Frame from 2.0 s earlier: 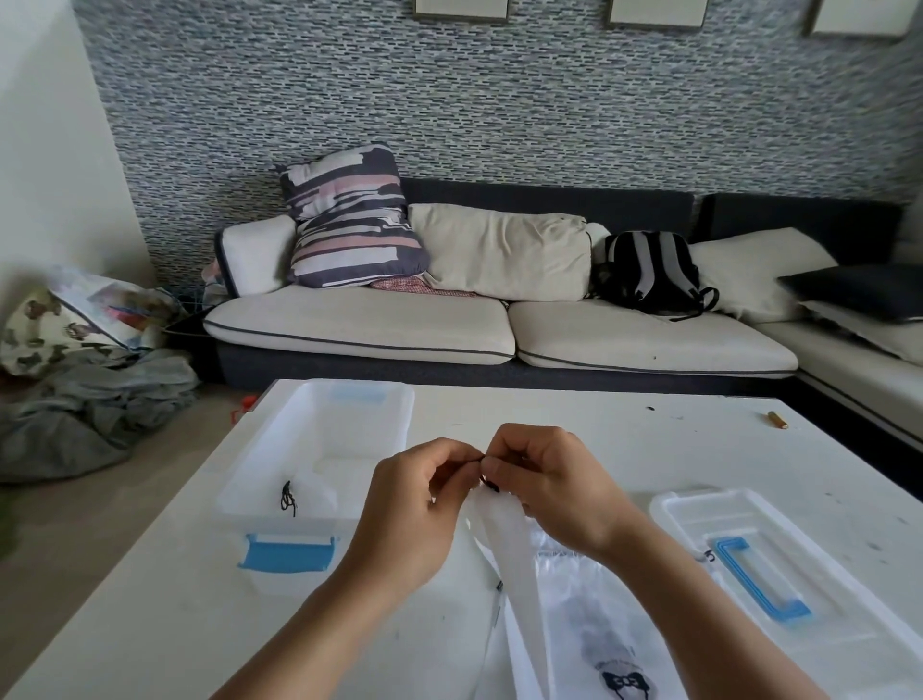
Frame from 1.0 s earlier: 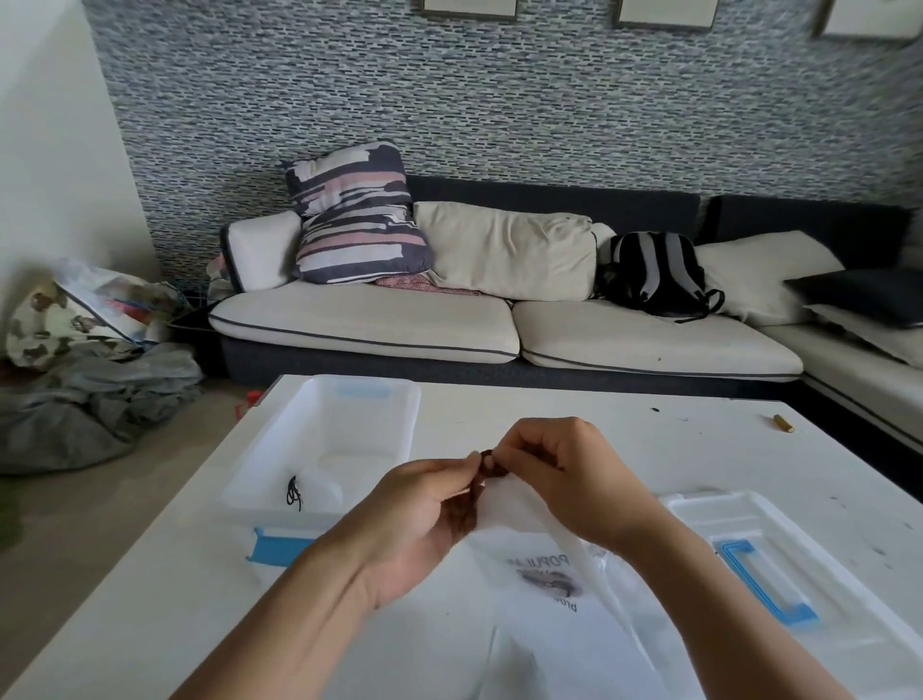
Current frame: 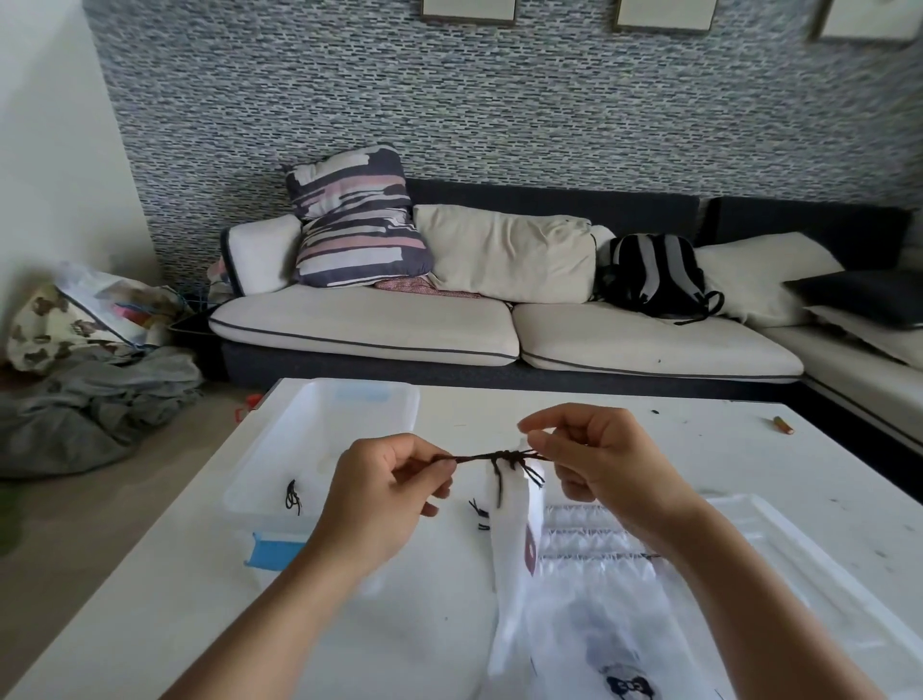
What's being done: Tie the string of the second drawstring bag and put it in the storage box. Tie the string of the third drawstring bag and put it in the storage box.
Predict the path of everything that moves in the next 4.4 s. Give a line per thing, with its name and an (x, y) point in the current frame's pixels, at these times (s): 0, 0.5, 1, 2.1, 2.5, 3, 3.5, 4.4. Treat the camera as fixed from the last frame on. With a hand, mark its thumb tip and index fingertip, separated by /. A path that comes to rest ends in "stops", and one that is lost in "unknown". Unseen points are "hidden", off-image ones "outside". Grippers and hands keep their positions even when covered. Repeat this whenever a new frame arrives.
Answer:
white drawstring bag with brown bear print: (516, 563) (495, 573) (410, 558) (317, 488) (339, 482) stops
white drawstring bag with pink bow print: (613, 649) (613, 649) (613, 649) (613, 649) (613, 649) (618, 669) (545, 576) (447, 475)
left hand: (442, 465)/(452, 473) (428, 451)/(435, 455) (372, 398)/(390, 404) (313, 526)/(299, 526) (334, 502)/(343, 447) (514, 590)/(502, 545) (532, 484)/(521, 477) (350, 383)/(379, 392)
right hand: (530, 442)/(522, 438) (542, 439)/(530, 430) (473, 445)/(488, 476) (325, 532)/(342, 518) (458, 497)/(471, 482) (582, 591)/(578, 573) (566, 457)/(573, 467) (574, 416)/(556, 404)

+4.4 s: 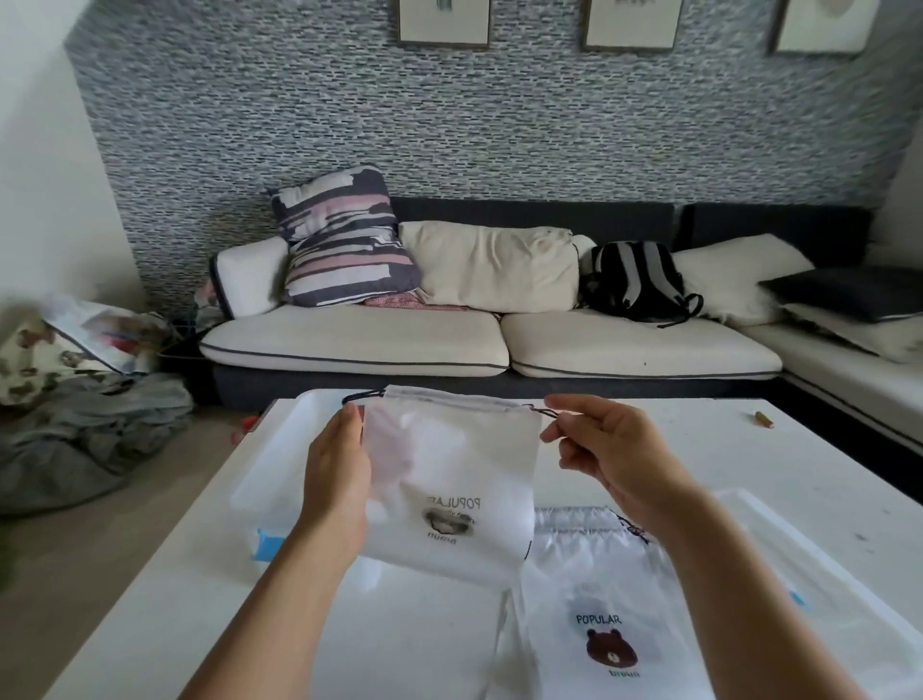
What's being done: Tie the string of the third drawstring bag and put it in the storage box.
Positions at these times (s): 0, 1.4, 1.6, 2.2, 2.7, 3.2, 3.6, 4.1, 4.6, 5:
white drawstring bag with pink bow print: (447, 483) (498, 551) (495, 564) (512, 602) (507, 614) (505, 596) (509, 601) (508, 615) (488, 505) (470, 527)
left hand: (350, 401)/(378, 408) (306, 394)/(323, 421) (362, 380)/(374, 393) (491, 433)/(508, 445) (525, 443)/(527, 483) (468, 424)/(497, 436) (466, 424)/(486, 455) (493, 414)/(524, 422) (377, 384)/(404, 397) (388, 395)/(418, 405)
right hand: (564, 421)/(546, 410) (630, 385)/(635, 412) (570, 382)/(571, 408) (523, 396)/(513, 381) (499, 423)/(483, 434) (504, 428)/(518, 471) (483, 485)/(499, 504) (519, 409)/(497, 442) (598, 387)/(597, 408) (492, 507)/(508, 494)

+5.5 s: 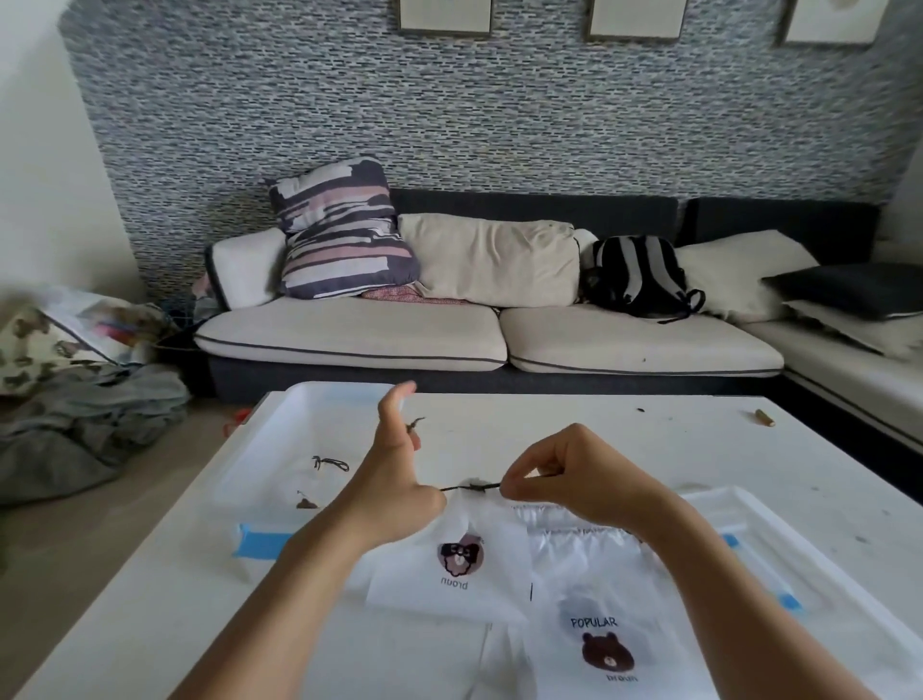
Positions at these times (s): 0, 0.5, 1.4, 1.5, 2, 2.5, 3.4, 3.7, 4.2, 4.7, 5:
white drawstring bag with pink bow print: (459, 557) (467, 550) (454, 600) (451, 604) (456, 590) (452, 585) (458, 608) (458, 610) (473, 579) (455, 576) (471, 573)
left hand: (431, 489)/(425, 393) (471, 458)/(460, 495) (461, 446)/(485, 469) (469, 447)/(486, 475) (473, 451)/(494, 479) (467, 455)/(485, 479) (477, 495)/(493, 519) (483, 468)/(495, 508) (487, 489)/(500, 496) (468, 470)/(456, 471) (478, 478)/(490, 476)
right hand: (502, 483)/(507, 491) (518, 460)/(517, 464) (495, 449)/(488, 450) (486, 449)/(475, 437) (493, 442)/(497, 453) (485, 458)/(485, 467) (504, 450)/(514, 466) (497, 453)/(505, 472) (512, 435)/(512, 455) (538, 472)/(561, 490) (490, 435)/(512, 455)

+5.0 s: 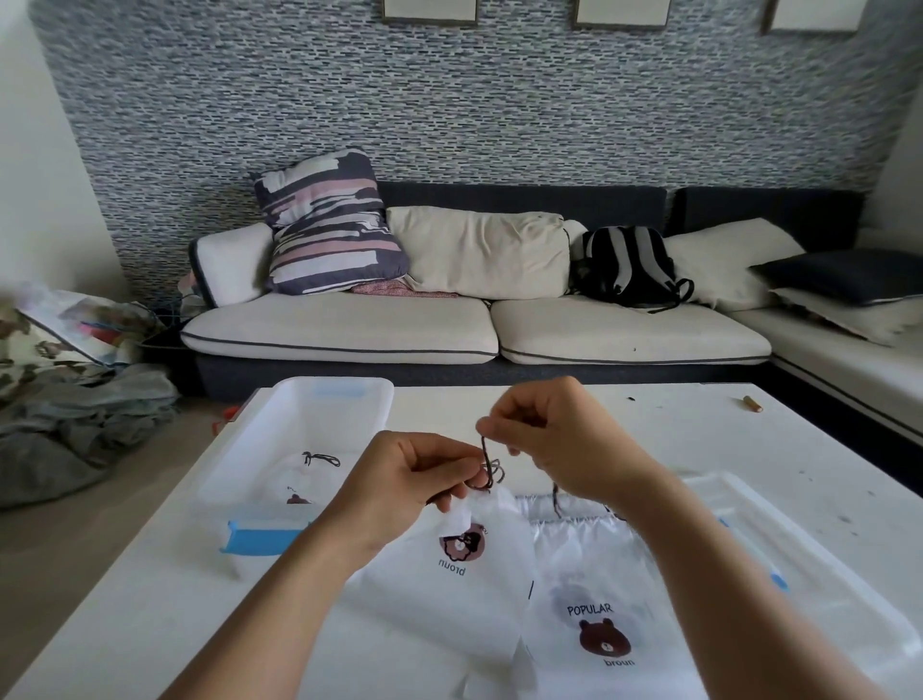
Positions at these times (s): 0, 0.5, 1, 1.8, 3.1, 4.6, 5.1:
white drawstring bag with pink bow print: (461, 563) (465, 544) (483, 549) (477, 541) (455, 532) (482, 593) (493, 592)
left hand: (468, 468)/(479, 465) (453, 442)/(466, 448) (458, 442)/(471, 447) (451, 431)/(460, 435) (453, 438)/(462, 443) (453, 442)/(462, 438) (457, 448)/(469, 445)
right hand: (478, 425)/(501, 444) (492, 423)/(496, 439) (474, 433)/(475, 447) (483, 443)/(481, 451) (481, 461)/(468, 453) (476, 465)/(468, 464) (460, 463)/(473, 468)

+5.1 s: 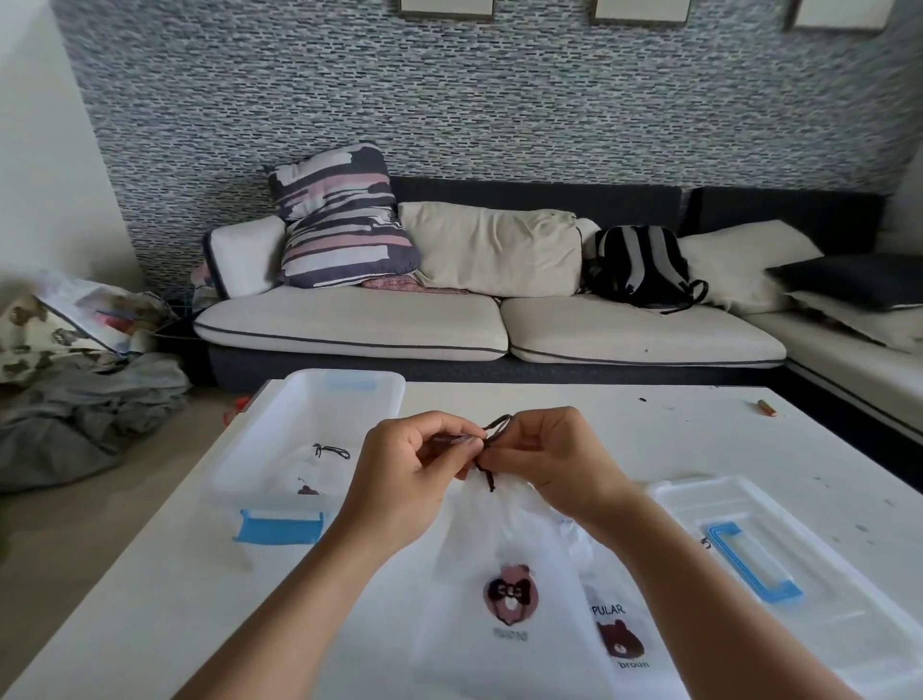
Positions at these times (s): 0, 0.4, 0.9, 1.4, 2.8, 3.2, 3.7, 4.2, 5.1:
white drawstring bag with pink bow print: (506, 589) (500, 607) (470, 597) (464, 596) (447, 573) (473, 587) (432, 612) (509, 597) (463, 552)
left hand: (471, 443)/(484, 440) (465, 437)/(475, 438) (461, 438)/(475, 425) (458, 439)/(466, 439) (453, 433)/(470, 425) (464, 432)/(478, 430) (459, 432)/(470, 427) (466, 431)/(476, 425) (462, 441)/(473, 414)
right hand: (474, 458)/(487, 464) (474, 462)/(486, 442) (484, 444)/(472, 437) (486, 434)/(490, 435) (454, 450)/(463, 457) (471, 448)/(492, 455) (475, 461)/(467, 427) (499, 435)/(471, 411) (478, 446)/(488, 457)

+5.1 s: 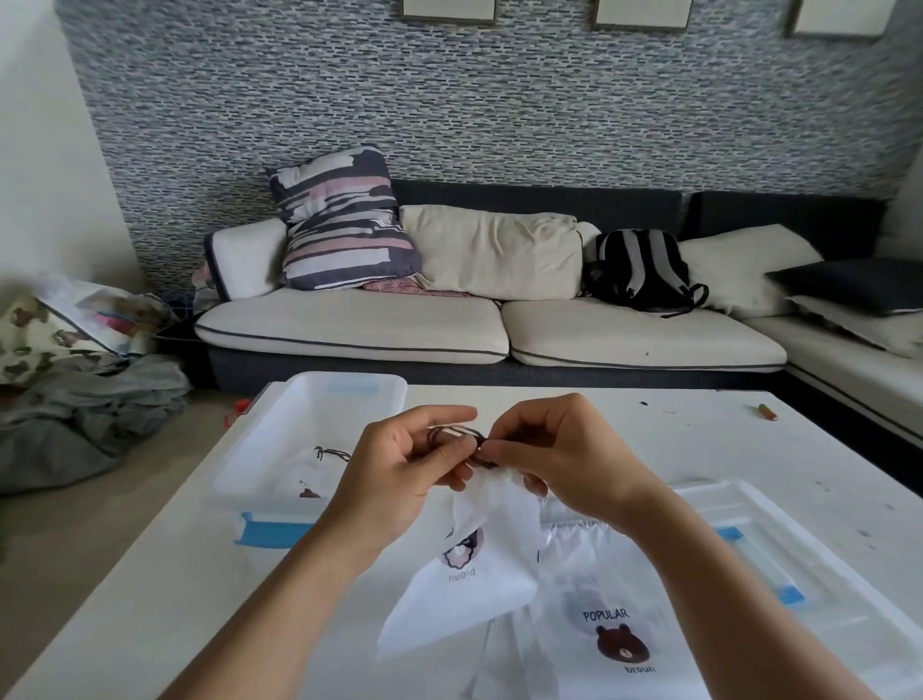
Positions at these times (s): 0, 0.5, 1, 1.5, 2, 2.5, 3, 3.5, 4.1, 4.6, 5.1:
white drawstring bag with pink bow print: (466, 556) (425, 567) (459, 550) (456, 582) (451, 584) (466, 570) (490, 570) (471, 573) (471, 559) (486, 589) (497, 602)
left hand: (465, 444)/(476, 418) (459, 440)/(466, 431) (475, 462)/(476, 450) (489, 458)/(484, 464) (459, 436)/(453, 459) (450, 459)/(450, 483) (461, 447)/(465, 466) (404, 419)/(402, 429) (473, 457)/(485, 438) (471, 455)/(482, 452) (465, 444)/(474, 456)

